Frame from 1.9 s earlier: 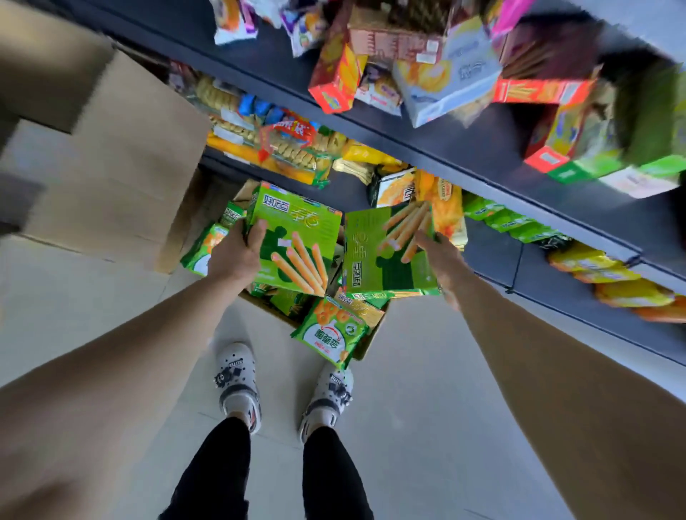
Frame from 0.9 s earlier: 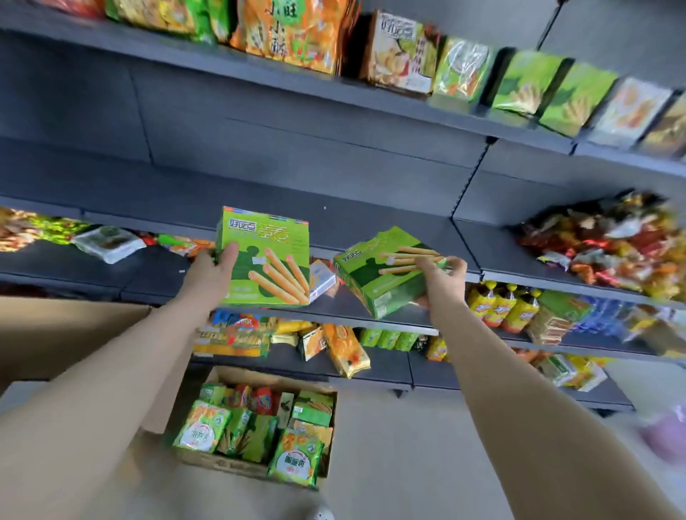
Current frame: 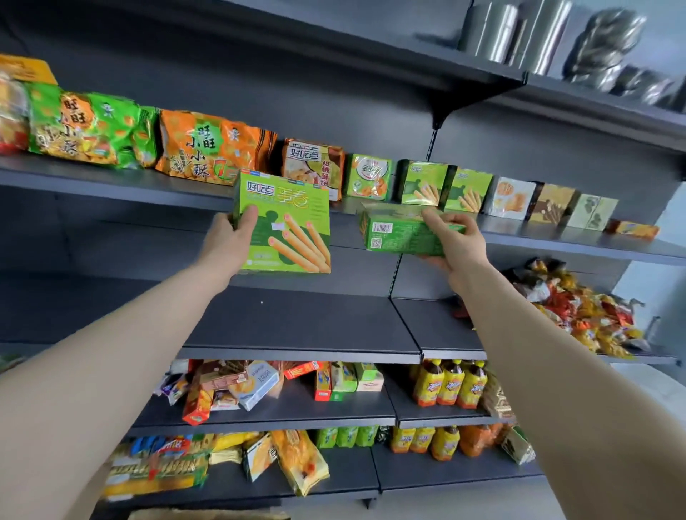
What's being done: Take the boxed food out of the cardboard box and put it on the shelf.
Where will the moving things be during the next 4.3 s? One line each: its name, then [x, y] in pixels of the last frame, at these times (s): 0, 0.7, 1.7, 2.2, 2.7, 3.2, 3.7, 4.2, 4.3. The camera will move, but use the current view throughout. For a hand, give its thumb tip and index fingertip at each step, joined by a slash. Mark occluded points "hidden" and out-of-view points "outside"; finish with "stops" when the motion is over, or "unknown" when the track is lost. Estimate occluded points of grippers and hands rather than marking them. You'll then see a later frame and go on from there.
green egg roll box: [283, 224] [378, 183] [381, 164] [418, 168] [411, 162] [415, 166] [416, 172] [385, 172] [391, 171]
green egg roll box: [407, 228] [483, 168] [455, 176] [466, 186] [466, 186] [466, 186] [466, 186] [452, 202] [461, 204]
left hand: [251, 203]/[241, 222] [359, 167]/[340, 176] [364, 152]/[352, 161] [405, 151]/[403, 155] [409, 169]/[397, 145] [422, 188]/[416, 162] [406, 162]/[404, 168] [369, 162]/[358, 165] [374, 163]/[364, 167]
right hand: [422, 214]/[439, 221] [485, 179]/[485, 189] [447, 200]/[442, 180] [446, 159]/[447, 154] [436, 152]/[437, 148] [432, 169]/[432, 158] [436, 165]/[438, 155] [414, 199]/[406, 203] [429, 200]/[418, 204]

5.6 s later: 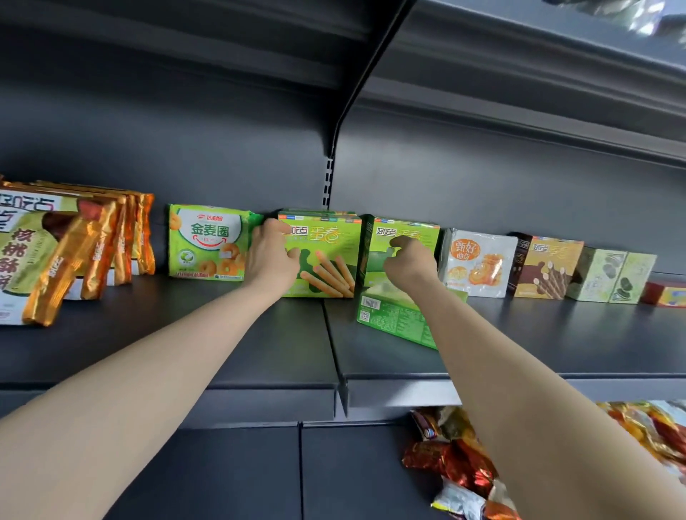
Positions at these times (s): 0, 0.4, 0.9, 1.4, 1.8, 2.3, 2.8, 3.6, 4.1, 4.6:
green egg roll box: [401, 315] [406, 313] [420, 294] [418, 269] [330, 267] [320, 272] [295, 283] hidden hidden hidden
left hand: [294, 249]/[287, 230] [370, 285]/[350, 290] [406, 301]/[346, 271] [396, 300]/[386, 271] [287, 275]/[294, 248] [276, 279]/[263, 256] [212, 312]/[217, 284] outside outside unknown
right hand: [396, 264]/[393, 243] [447, 304]/[446, 302] [459, 293]/[463, 260] [451, 274]/[456, 250] [372, 256]/[379, 237] [361, 273]/[374, 251] [312, 311]/[315, 283] outside outside outside

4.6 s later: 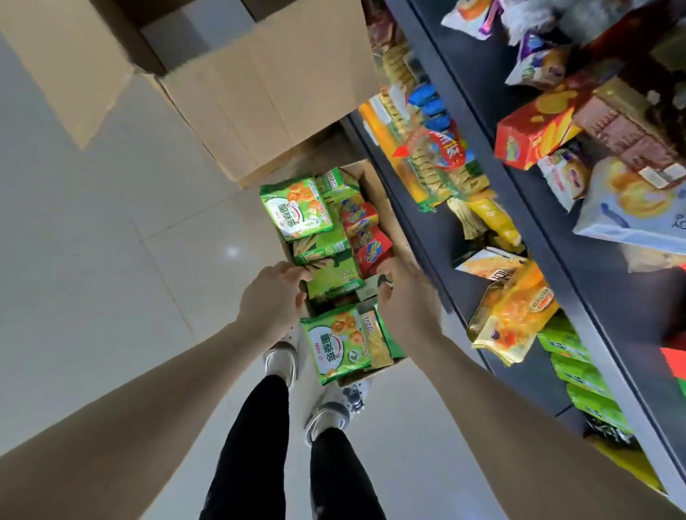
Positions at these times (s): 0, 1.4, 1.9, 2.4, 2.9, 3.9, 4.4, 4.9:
green bag of ring biscuits: [296, 208] [319, 243] [346, 247] [312, 268] [279, 287] [305, 271] [296, 298] hidden
green bag of ring biscuits: [338, 343] [338, 343] [338, 343] [338, 343] [336, 348] [427, 273] outside hidden
left hand: [300, 290]/[310, 275] [315, 249]/[311, 218] [342, 260]/[331, 239] [319, 270]/[296, 271] [282, 288]/[261, 294] [283, 257]/[272, 270] [252, 301]/[222, 274] unknown
right hand: [386, 282]/[381, 271] [323, 256]/[334, 225] [356, 243]/[355, 241] [389, 310]/[388, 290] [337, 346]/[342, 311] [440, 282]/[450, 272] outside unknown

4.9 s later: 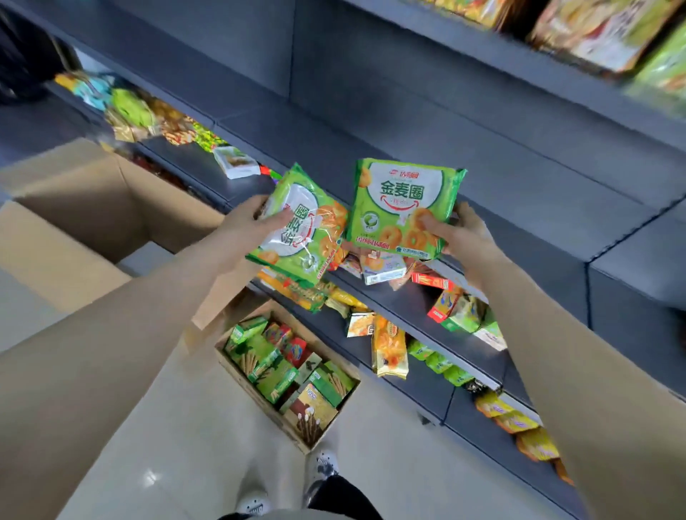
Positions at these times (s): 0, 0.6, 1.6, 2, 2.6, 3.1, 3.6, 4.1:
green bag of ring biscuits: [300, 226] [480, 86] outside outside outside outside outside hidden
green bag of ring biscuits: [404, 208] outside outside outside outside outside outside hidden
left hand: [292, 210]/[284, 207] [479, 34]/[456, 42] outside outside outside outside [543, 47]/[553, 38] [371, 201]/[375, 197]
right hand: [416, 215]/[431, 208] outside outside outside outside outside [596, 71]/[606, 62] [415, 228]/[418, 221]

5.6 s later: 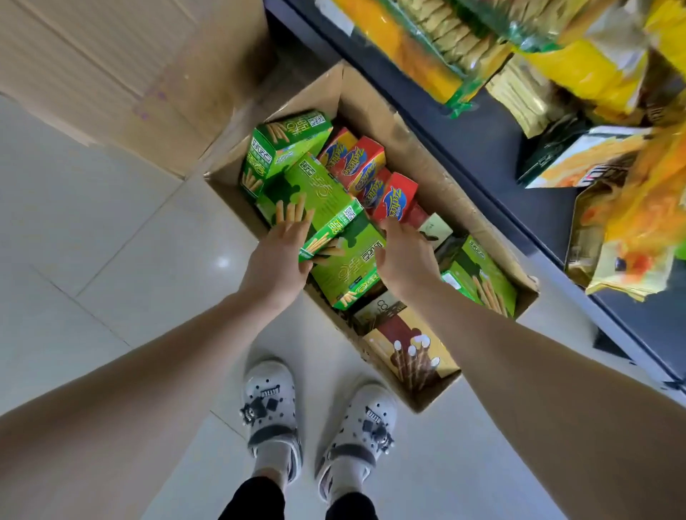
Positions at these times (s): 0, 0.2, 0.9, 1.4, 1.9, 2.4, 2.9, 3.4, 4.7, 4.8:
green egg roll box: [308, 204] [308, 204] [300, 184] [262, 211] hidden hidden hidden hidden hidden hidden
green egg roll box: [347, 261] [347, 261] [366, 243] [436, 261] hidden hidden hidden hidden hidden hidden
left hand: [307, 266]/[305, 225] [319, 246]/[308, 206] [305, 214]/[282, 179] [258, 230]/[211, 188] unknown
right hand: [379, 248]/[384, 226] [368, 241]/[382, 219] [391, 229]/[414, 208] [461, 292]/[488, 258] unknown

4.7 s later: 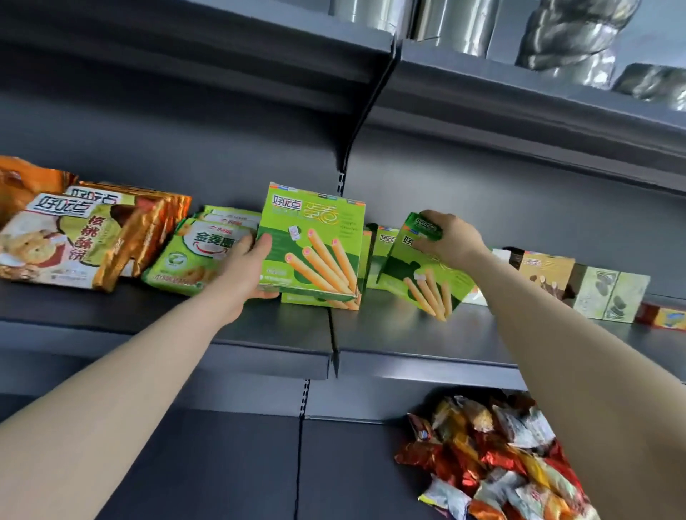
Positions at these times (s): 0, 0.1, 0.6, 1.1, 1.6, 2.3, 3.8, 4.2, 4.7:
green egg roll box: [311, 242] [318, 244] [357, 246] [429, 283] [420, 285] [420, 285] hidden hidden hidden
green egg roll box: [427, 268] [422, 265] [474, 249] [474, 249] [474, 249] hidden hidden hidden hidden
left hand: [267, 234]/[262, 230] [276, 237]/[279, 232] [321, 244]/[324, 237] [393, 299]/[385, 280] [381, 288]/[380, 277] [122, 392]/[129, 370] outside outside outside
right hand: [412, 241]/[418, 216] [403, 242]/[405, 220] [427, 217]/[407, 230] [453, 284]/[451, 275] [451, 258]/[452, 242] [206, 378]/[197, 361] outside outside outside

